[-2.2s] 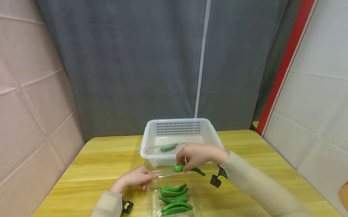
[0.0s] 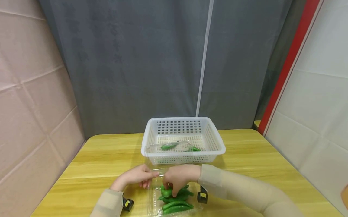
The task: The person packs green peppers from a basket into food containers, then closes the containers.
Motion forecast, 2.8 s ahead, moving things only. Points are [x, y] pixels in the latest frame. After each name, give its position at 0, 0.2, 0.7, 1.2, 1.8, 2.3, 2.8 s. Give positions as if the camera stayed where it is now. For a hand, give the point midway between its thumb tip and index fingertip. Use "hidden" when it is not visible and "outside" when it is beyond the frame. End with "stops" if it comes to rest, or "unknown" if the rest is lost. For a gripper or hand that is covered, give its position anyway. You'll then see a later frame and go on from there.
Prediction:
right hand: [171, 196] [172, 196] [172, 193] [175, 182] [192, 163] [198, 147] [194, 139]

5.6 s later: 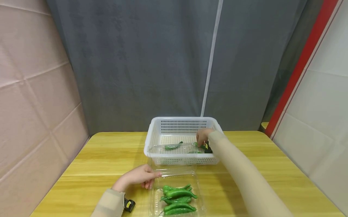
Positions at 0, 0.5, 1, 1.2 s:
green pepper: [202, 146] [202, 144] [203, 141] [204, 140]
right hand: [199, 147] [199, 145] [200, 140] [201, 139]

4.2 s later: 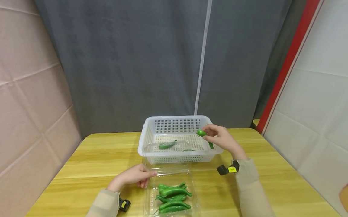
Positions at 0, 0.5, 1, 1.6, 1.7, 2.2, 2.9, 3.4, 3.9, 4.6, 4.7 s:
green pepper: [207, 137] [206, 141] [195, 151] [179, 168] [178, 170] [174, 178] [174, 184] [175, 187] stops
right hand: [203, 136] [201, 140] [191, 152] [174, 170] [172, 173] [168, 181] [169, 187] stops

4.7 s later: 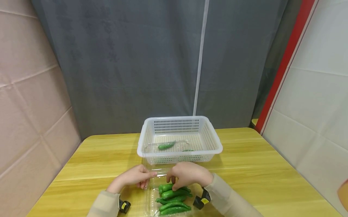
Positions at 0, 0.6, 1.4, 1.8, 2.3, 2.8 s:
right hand: [171, 190] [173, 184] [183, 168] [195, 154] [196, 137] [185, 128]

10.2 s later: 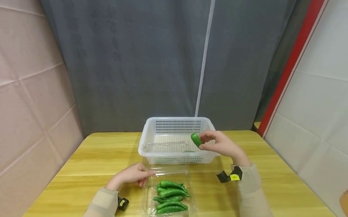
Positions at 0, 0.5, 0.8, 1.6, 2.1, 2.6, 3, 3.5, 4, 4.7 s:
green pepper: [198, 142] [184, 156] [175, 168] [169, 204] [169, 207] stops
right hand: [199, 145] [184, 160] [175, 173] [170, 206] [170, 210] [169, 212] [169, 211] [181, 178] [194, 139] unknown

